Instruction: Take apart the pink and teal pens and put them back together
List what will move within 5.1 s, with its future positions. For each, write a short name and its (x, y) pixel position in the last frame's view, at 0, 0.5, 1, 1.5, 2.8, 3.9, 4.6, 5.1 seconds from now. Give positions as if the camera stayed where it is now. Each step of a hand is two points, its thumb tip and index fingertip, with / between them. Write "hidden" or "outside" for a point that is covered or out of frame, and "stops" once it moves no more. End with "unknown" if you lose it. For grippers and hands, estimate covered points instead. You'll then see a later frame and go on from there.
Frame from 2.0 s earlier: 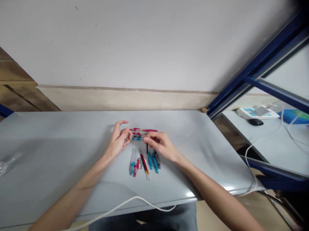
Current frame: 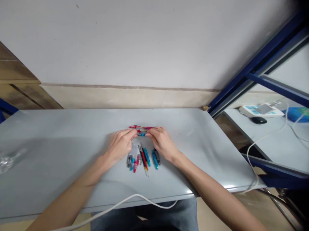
teal pen with clear barrel: (141, 134) (138, 135) (137, 137) (138, 135) (127, 129) (131, 130) (134, 132) hidden
teal pen grip: hidden (148, 135) (145, 137) hidden hidden hidden (168, 154) (162, 157)
dark ink refill: hidden hidden hidden hidden (139, 120) (143, 124) (144, 126) (151, 128)
left hand: (129, 137)/(136, 139) (128, 140)/(134, 141) (130, 140)/(134, 142) (135, 136)/(139, 136) (130, 127)/(129, 133) (133, 130)/(133, 136) (135, 132)/(134, 138) (140, 136)/(140, 141)
right hand: (147, 133)/(146, 138) (144, 136)/(142, 134) (144, 136)/(140, 138) (148, 137)/(139, 136) (141, 146)/(141, 149) (142, 148)/(137, 155) (161, 144)/(159, 147) (155, 123)/(149, 127)

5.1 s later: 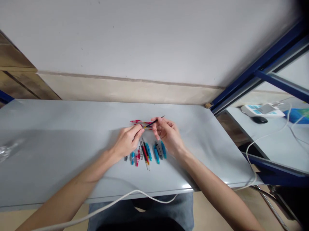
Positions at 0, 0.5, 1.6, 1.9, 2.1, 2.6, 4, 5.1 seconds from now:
dark ink refill: (154, 123) (147, 140) (145, 147) stops
grey pen with clear barrel: (143, 129) (143, 129) (143, 129) (143, 129) (145, 128) (147, 126) (143, 129) (136, 121)
grey pen grip: hidden hidden hidden hidden hidden (155, 127) (149, 130) hidden
left hand: (143, 130)/(142, 136) (137, 125)/(139, 121) (128, 135)/(122, 138) (133, 129)/(125, 135) (144, 126)/(145, 123) (145, 127)/(147, 125) (135, 128)/(140, 129) (128, 125)/(136, 124)
right hand: (159, 117)/(152, 121) (146, 128)/(150, 135) (153, 127)/(155, 131) (154, 128)/(155, 130) (153, 127)/(154, 129) (151, 126)/(148, 127) (147, 129)/(146, 131) (158, 124)/(152, 127)

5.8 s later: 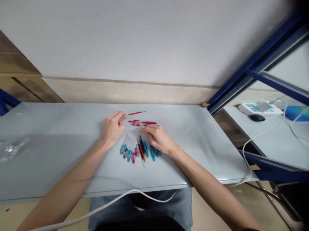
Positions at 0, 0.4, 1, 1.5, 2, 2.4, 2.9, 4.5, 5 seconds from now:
grey pen with clear barrel: (124, 116) hidden hidden hidden hidden hidden hidden (121, 144) (119, 148)
red ink refill: (135, 113) (140, 118) (144, 120) (144, 121) (145, 115) (146, 116) (150, 121) (142, 145) (142, 145)
left hand: (121, 118)/(126, 120) (123, 123)/(131, 122) (127, 124)/(135, 124) (128, 124)/(135, 124) (134, 122)/(135, 125) (136, 124)/(137, 127) (140, 127)/(143, 127) (128, 126)/(128, 126) (129, 127)/(128, 128)
right hand: (145, 132)/(140, 133) (138, 142)/(137, 146) (137, 144)/(137, 149) (136, 146)/(136, 151) (164, 128)/(163, 130) (160, 133)/(162, 138) (156, 115)/(151, 118) (143, 135)/(148, 139) (149, 131)/(150, 137)

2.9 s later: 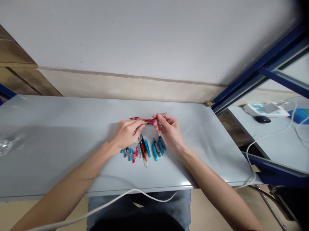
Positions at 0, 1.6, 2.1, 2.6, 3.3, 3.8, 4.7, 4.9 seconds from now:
red ink refill: (153, 119) (145, 144) stops
left hand: (143, 125)/(146, 125) (129, 123)/(130, 123) (131, 124)/(130, 125) (142, 207)/(147, 206) (133, 198)/(135, 201) (113, 164)/(106, 178) (134, 121)/(138, 117) (136, 122)/(140, 116)
right hand: (161, 113)/(155, 116) (146, 134)/(151, 138) (152, 130)/(152, 135) (153, 126)/(153, 132) (155, 124)/(156, 130) (156, 123)/(157, 129) (157, 123)/(155, 124) (156, 123)/(154, 124)

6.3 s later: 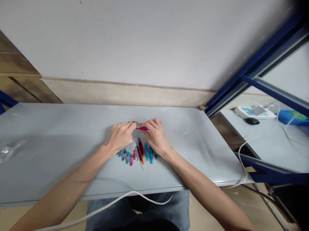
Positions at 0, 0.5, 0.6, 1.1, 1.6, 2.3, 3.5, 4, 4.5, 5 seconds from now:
pink pen with clear barrel: (137, 128) (137, 129) (136, 129) (137, 131) (138, 127) (128, 126) (126, 126) hidden hidden hidden
pink pen grip: (144, 128) (143, 129) (142, 129) (145, 131) (144, 128) (150, 128) (157, 130) (154, 133) (150, 136) (146, 141)
left hand: (128, 131)/(134, 132) (127, 132)/(133, 132) (127, 132)/(133, 132) (129, 134)/(137, 129) (132, 128)/(140, 126) (126, 125)/(128, 129) (126, 124)/(127, 129) (126, 125)/(127, 129) (127, 126)/(128, 129) (129, 127)/(130, 131)
right hand: (141, 129)/(138, 128) (141, 129)/(138, 129) (139, 131)/(137, 129) (145, 128)/(142, 133) (146, 128)/(138, 128) (149, 126)/(146, 128) (152, 125)/(154, 133) (144, 135)/(139, 136) (142, 136)/(140, 139) (138, 143)/(137, 145)

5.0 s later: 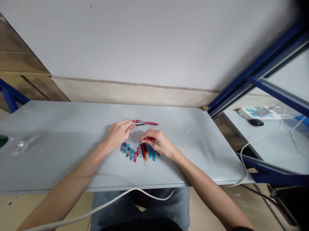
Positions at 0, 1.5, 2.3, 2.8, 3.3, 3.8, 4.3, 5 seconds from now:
pink pen with clear barrel: hidden hidden hidden hidden hidden (124, 140) (120, 143) (120, 145)
pink pen grip: (150, 139) hidden (164, 144) stops
black ink refill: (140, 124) (140, 125) (142, 123) (145, 127) (149, 139) (148, 146) (147, 144) (147, 144)
left hand: (133, 125)/(134, 129) (134, 126)/(134, 130) (136, 126)/(137, 129) (142, 130)/(143, 132) (138, 128)/(136, 130) (131, 126)/(130, 128) (127, 128)/(126, 131) (141, 123)/(143, 118)
right hand: (142, 141)/(141, 142) (144, 140)/(141, 141) (156, 126)/(154, 126) (153, 123)/(148, 123) (147, 130)/(151, 138) (146, 136)/(152, 140) (154, 127)/(152, 131) (151, 122)/(150, 123)

